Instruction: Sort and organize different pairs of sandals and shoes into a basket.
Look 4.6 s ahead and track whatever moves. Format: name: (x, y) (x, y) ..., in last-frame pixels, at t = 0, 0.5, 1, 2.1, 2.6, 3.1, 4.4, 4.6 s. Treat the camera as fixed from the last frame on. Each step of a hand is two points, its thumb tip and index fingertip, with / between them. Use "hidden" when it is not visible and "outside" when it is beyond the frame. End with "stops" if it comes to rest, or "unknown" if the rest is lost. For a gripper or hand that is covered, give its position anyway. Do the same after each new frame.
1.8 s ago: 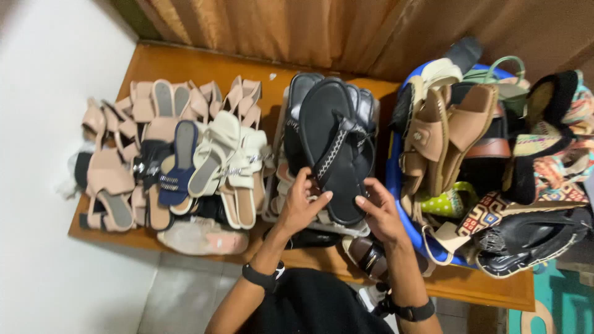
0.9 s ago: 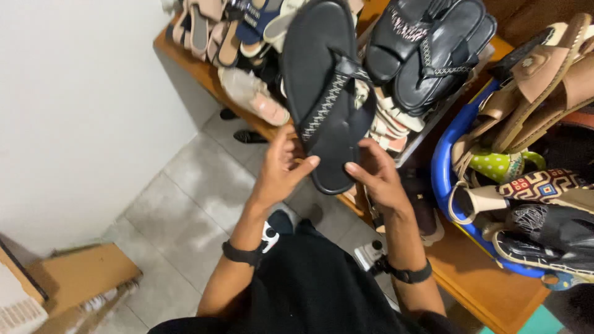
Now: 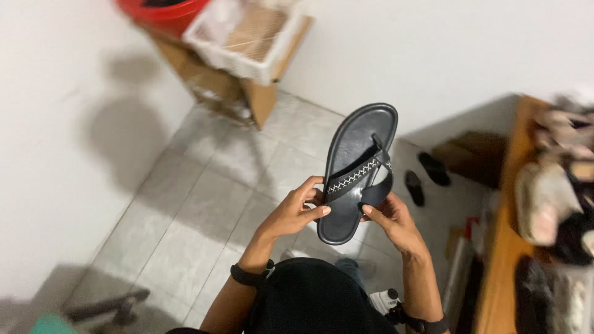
black flip-flop with white zigzag stitching: (357, 173) (200, 162) (110, 84) outside outside outside outside outside
left hand: (329, 209)/(332, 182) (182, 193)/(182, 173) (97, 107)/(96, 98) outside outside outside outside outside
right hand: (364, 207)/(362, 196) (224, 177)/(224, 168) (135, 97)/(133, 91) outside outside outside outside outside

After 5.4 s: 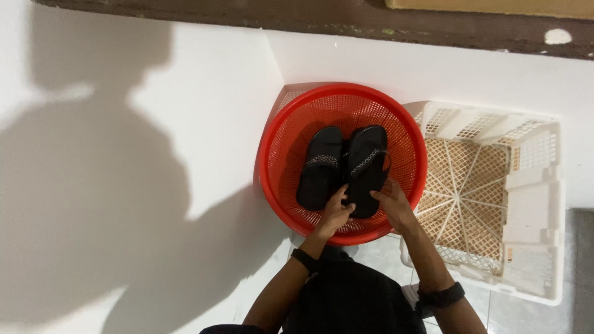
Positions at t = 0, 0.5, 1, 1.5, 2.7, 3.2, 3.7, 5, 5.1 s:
black flip-flop with white zigzag stitching: (366, 172) (364, 172) (364, 168) (361, 170) (357, 170) (349, 174) (317, 186) hidden hidden
left hand: (355, 204)/(347, 184) (353, 207)/(345, 186) (356, 206)/(343, 186) (356, 209)/(341, 188) (351, 214)/(350, 199) (340, 215)/(339, 201) (311, 221)/(312, 217) outside outside
right hand: (372, 191)/(378, 177) (368, 193)/(371, 180) (370, 192)/(372, 181) (363, 192)/(364, 181) (360, 208)/(356, 198) (356, 203)/(356, 191) (349, 251)/(354, 241) outside outside

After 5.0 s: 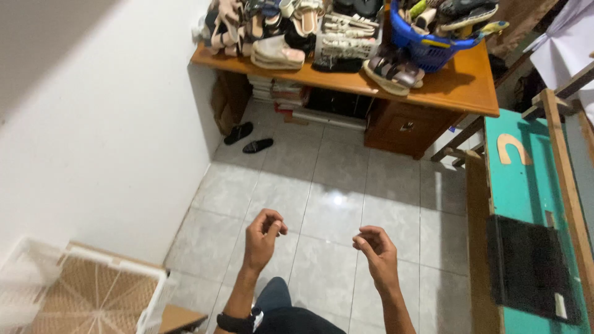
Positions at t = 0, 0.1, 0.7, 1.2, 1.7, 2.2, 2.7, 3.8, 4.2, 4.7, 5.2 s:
black slide with beaded strap: (343, 6) (343, 6) (343, 6) (343, 6) (343, 6) (343, 6) (336, 1) (335, 32) (318, 62) (271, 144) (234, 254)
left hand: (278, 222)/(281, 221) (292, 200)/(297, 199) (311, 76)/(311, 80) (330, 25)/(330, 24) outside outside outside outside (304, 18)/(307, 16) (298, 121)/(278, 137) (240, 259)/(224, 266)
right hand: (359, 239)/(359, 232) (368, 217)/(368, 210) (363, 91)/(365, 89) (372, 35)/(372, 34) outside outside outside (357, 1)/outside (340, 34)/(318, 16) (310, 118)/(282, 108) (249, 209)/(237, 223)

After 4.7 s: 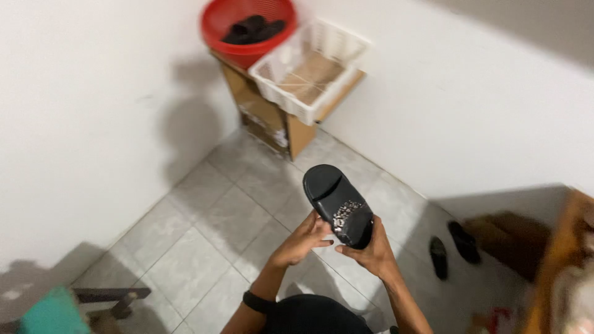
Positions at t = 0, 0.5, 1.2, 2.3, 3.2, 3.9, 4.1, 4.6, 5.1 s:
black slide with beaded strap: (339, 207) (221, 142) (179, 47) outside outside outside outside outside outside
left hand: (327, 224)/(324, 202) (181, 124)/(198, 123) (164, 53)/(155, 44) outside (196, 3)/outside (196, 3)/outside (199, 6)/outside outside (194, 3)/outside
right hand: (338, 248)/(364, 216) (244, 154)/(237, 143) (188, 54)/(190, 49) outside outside outside/(223, 1) (211, 6)/(226, 6) (207, 2)/outside (200, 1)/outside

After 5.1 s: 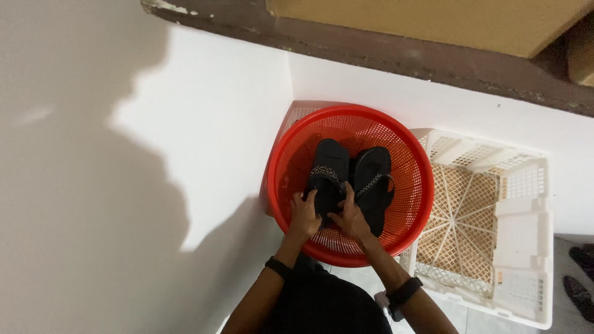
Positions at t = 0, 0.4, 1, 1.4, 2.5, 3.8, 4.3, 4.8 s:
black slide with beaded strap: (328, 182) (325, 181) (321, 179) (327, 136) stops
left hand: (318, 217)/(313, 189) (316, 224)/(311, 194) (322, 224)/(314, 196) (354, 262)/(347, 235) outside outside outside outside
right hand: (330, 215)/(347, 183) (333, 222)/(325, 197) (342, 225)/(337, 197) (409, 315)/(432, 287) outside outside outside outside

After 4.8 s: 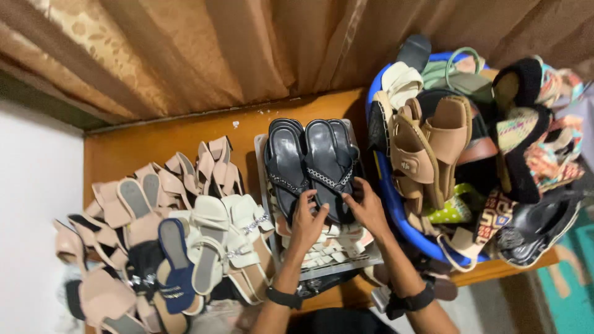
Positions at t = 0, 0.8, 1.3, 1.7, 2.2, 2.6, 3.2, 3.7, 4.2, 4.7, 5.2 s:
black flip-flop with white cross stitching: (328, 171) (320, 288) outside outside outside outside outside hidden outside outside outside
left hand: (326, 205)/(315, 192) outside/(284, 333) outside outside outside outside unknown
right hand: (344, 196)/(355, 180) (334, 322)/(322, 277) outside outside outside outside unknown

